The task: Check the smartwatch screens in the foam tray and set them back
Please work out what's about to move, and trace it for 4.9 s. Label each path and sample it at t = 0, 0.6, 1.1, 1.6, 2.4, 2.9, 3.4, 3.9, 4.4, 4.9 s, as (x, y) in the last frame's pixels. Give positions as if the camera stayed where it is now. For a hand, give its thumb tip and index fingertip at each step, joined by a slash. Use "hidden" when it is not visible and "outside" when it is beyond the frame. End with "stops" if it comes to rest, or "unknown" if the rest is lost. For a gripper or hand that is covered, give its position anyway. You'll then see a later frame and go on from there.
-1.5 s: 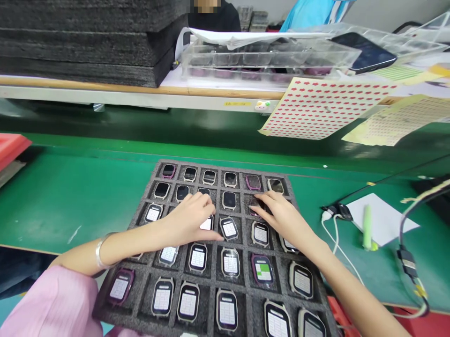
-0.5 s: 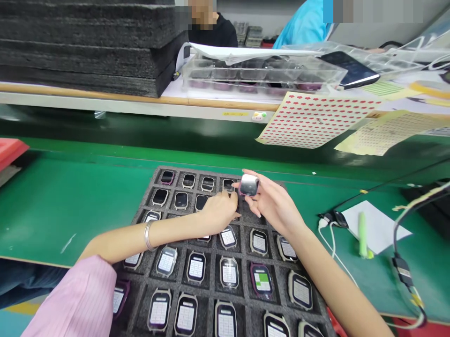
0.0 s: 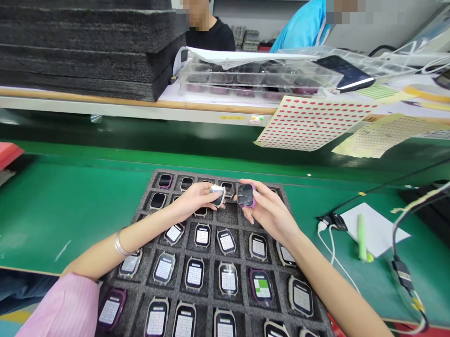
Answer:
purple smartwatch: (246, 195) (244, 201) (240, 204) (241, 210) (240, 209) (242, 209) (241, 211) (241, 204) stops
silver smartwatch: (218, 196) (215, 199) (215, 200) (214, 204) (215, 204) (213, 201) (213, 202) (218, 198) stops
left hand: (226, 192)/(223, 192) (220, 207)/(223, 193) (219, 208)/(223, 191) (220, 213)/(224, 197) (221, 214)/(224, 197) (218, 210)/(223, 193) (218, 211)/(223, 196) (219, 205)/(221, 190) stops
right hand: (252, 192)/(241, 181) (250, 198)/(237, 185) (245, 203)/(235, 188) (245, 208)/(235, 195) (243, 209)/(235, 196) (245, 207)/(237, 195) (245, 211)/(236, 197) (246, 200)/(236, 186) (245, 201)/(237, 187) (238, 218)/(235, 186)

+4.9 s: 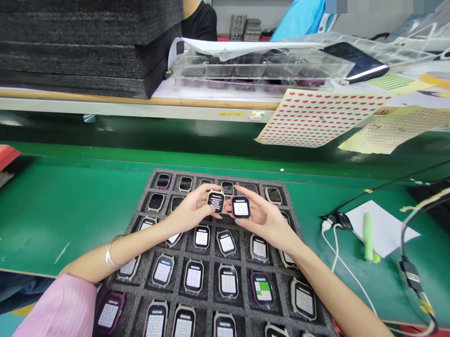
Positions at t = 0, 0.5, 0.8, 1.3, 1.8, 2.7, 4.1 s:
purple smartwatch: (240, 207) (252, 211) (254, 213) (254, 217) (254, 219) (252, 221) hidden
silver smartwatch: (216, 202) (218, 207) (219, 209) (231, 209) hidden hidden (219, 220)
silver smartwatch: (176, 203) (176, 203) (176, 203) (176, 203) (176, 203) (179, 211) (192, 201)
silver smartwatch: hidden hidden hidden (196, 206) (196, 206) (196, 218) (215, 202)
left hand: (217, 208)/(223, 190) (228, 207)/(226, 198) (230, 211)/(227, 200) (234, 221)/(238, 203) (181, 202)/(176, 200) (187, 207)/(184, 202) (198, 194)/(201, 194)
right hand: (238, 220)/(235, 186) (248, 217)/(247, 200) (249, 220)/(250, 203) (260, 217)/(257, 207) (214, 212)/(209, 209) (195, 217)/(198, 211) (225, 198)/(214, 183)

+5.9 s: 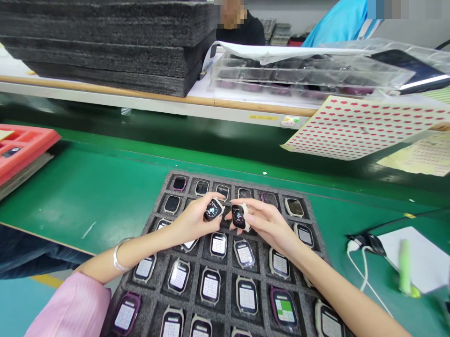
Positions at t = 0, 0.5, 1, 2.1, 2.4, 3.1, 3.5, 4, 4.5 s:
silver smartwatch: (213, 210) (211, 209) (211, 209) (211, 204) (208, 204) (213, 204) (204, 203) (197, 204) (196, 204)
silver smartwatch: (239, 216) (239, 218) (239, 217) (236, 213) (239, 210) (242, 211) (231, 212) (215, 212) (216, 214)
left hand: (220, 219)/(225, 200) (218, 218)/(224, 200) (218, 218)/(223, 201) (219, 212)/(221, 195) (214, 199)/(217, 199) (213, 211)/(221, 193) (206, 208)/(213, 189) (206, 204)/(208, 191) (206, 222)/(205, 190)
right hand: (243, 215)/(232, 200) (243, 217)/(233, 203) (241, 215)/(231, 202) (243, 212)/(230, 196) (243, 208)/(232, 192) (240, 210)/(235, 192) (228, 224)/(224, 197) (214, 217)/(212, 194) (220, 192)/(218, 186)

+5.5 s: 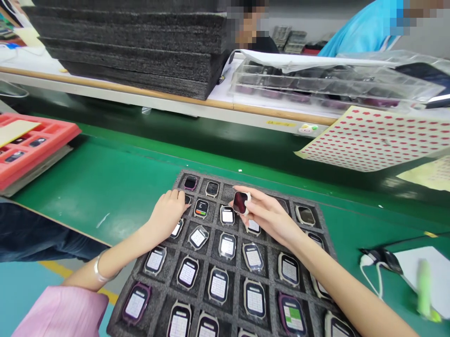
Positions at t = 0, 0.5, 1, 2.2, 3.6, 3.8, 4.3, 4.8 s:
silver smartwatch: (241, 202) (247, 208) (244, 207) stops
silver smartwatch: (186, 200) (209, 196) (214, 200) stops
left hand: (185, 202)/(181, 199) (215, 195)/(214, 183) (220, 205)/(223, 191) (220, 210)/(224, 194) (217, 206)/(220, 189) (224, 206)/(220, 190) (217, 204)/(223, 190) (223, 212)/(223, 191)
right hand: (245, 202)/(235, 188) (253, 205)/(236, 192) (249, 206)/(236, 191) (248, 211)/(236, 197) (247, 211)/(234, 196) (247, 206)/(234, 194) (247, 209)/(238, 189) (247, 211)/(240, 187)

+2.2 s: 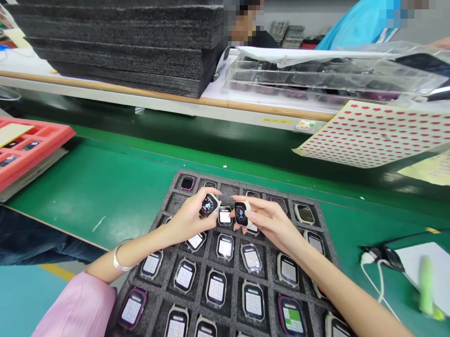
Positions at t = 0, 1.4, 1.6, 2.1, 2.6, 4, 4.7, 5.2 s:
right hand: (244, 212)/(232, 197) (243, 212)/(230, 197) (244, 207)/(231, 194) (244, 209)/(235, 189) (244, 212)/(237, 187) (240, 215)/(229, 201) stops

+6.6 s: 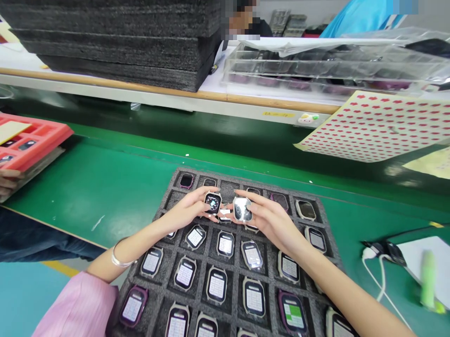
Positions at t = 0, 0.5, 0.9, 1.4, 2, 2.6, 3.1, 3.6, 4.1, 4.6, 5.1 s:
silver smartwatch: (243, 209) (243, 210) (240, 211) (230, 190) hidden hidden (226, 191) (226, 191) (226, 191) hidden hidden
silver smartwatch: (212, 202) (213, 204) (211, 200) (206, 204) (192, 200) (175, 201) (175, 201) (175, 201) (175, 201) hidden hidden
silver smartwatch: (210, 183) (210, 183) (210, 183) (210, 183) (208, 184) (223, 192) (237, 195) (239, 204) (233, 204) (247, 211) (258, 217)
purple smartwatch: (186, 180) (186, 180) (186, 180) (186, 180) (186, 180) (187, 178) (199, 179) (207, 193) (207, 197) (200, 203) (203, 205)
left hand: (212, 207)/(221, 189) (213, 209)/(223, 190) (212, 208)/(221, 186) (217, 204)/(219, 190) (203, 210)/(203, 183) (191, 178)/(186, 177) (203, 172)/(203, 173) (215, 200)/(219, 186) (216, 203)/(219, 181) (211, 205)/(211, 188) (213, 207)/(213, 193)
right hand: (247, 204)/(236, 191) (245, 205)/(236, 190) (238, 226)/(234, 187) (228, 197)/(225, 183) (208, 185)/(205, 183) (217, 185)/(216, 182) (241, 194)/(232, 179) (245, 203)/(230, 188) (237, 204)/(228, 187) (244, 221)/(227, 198) (252, 229)/(230, 199)

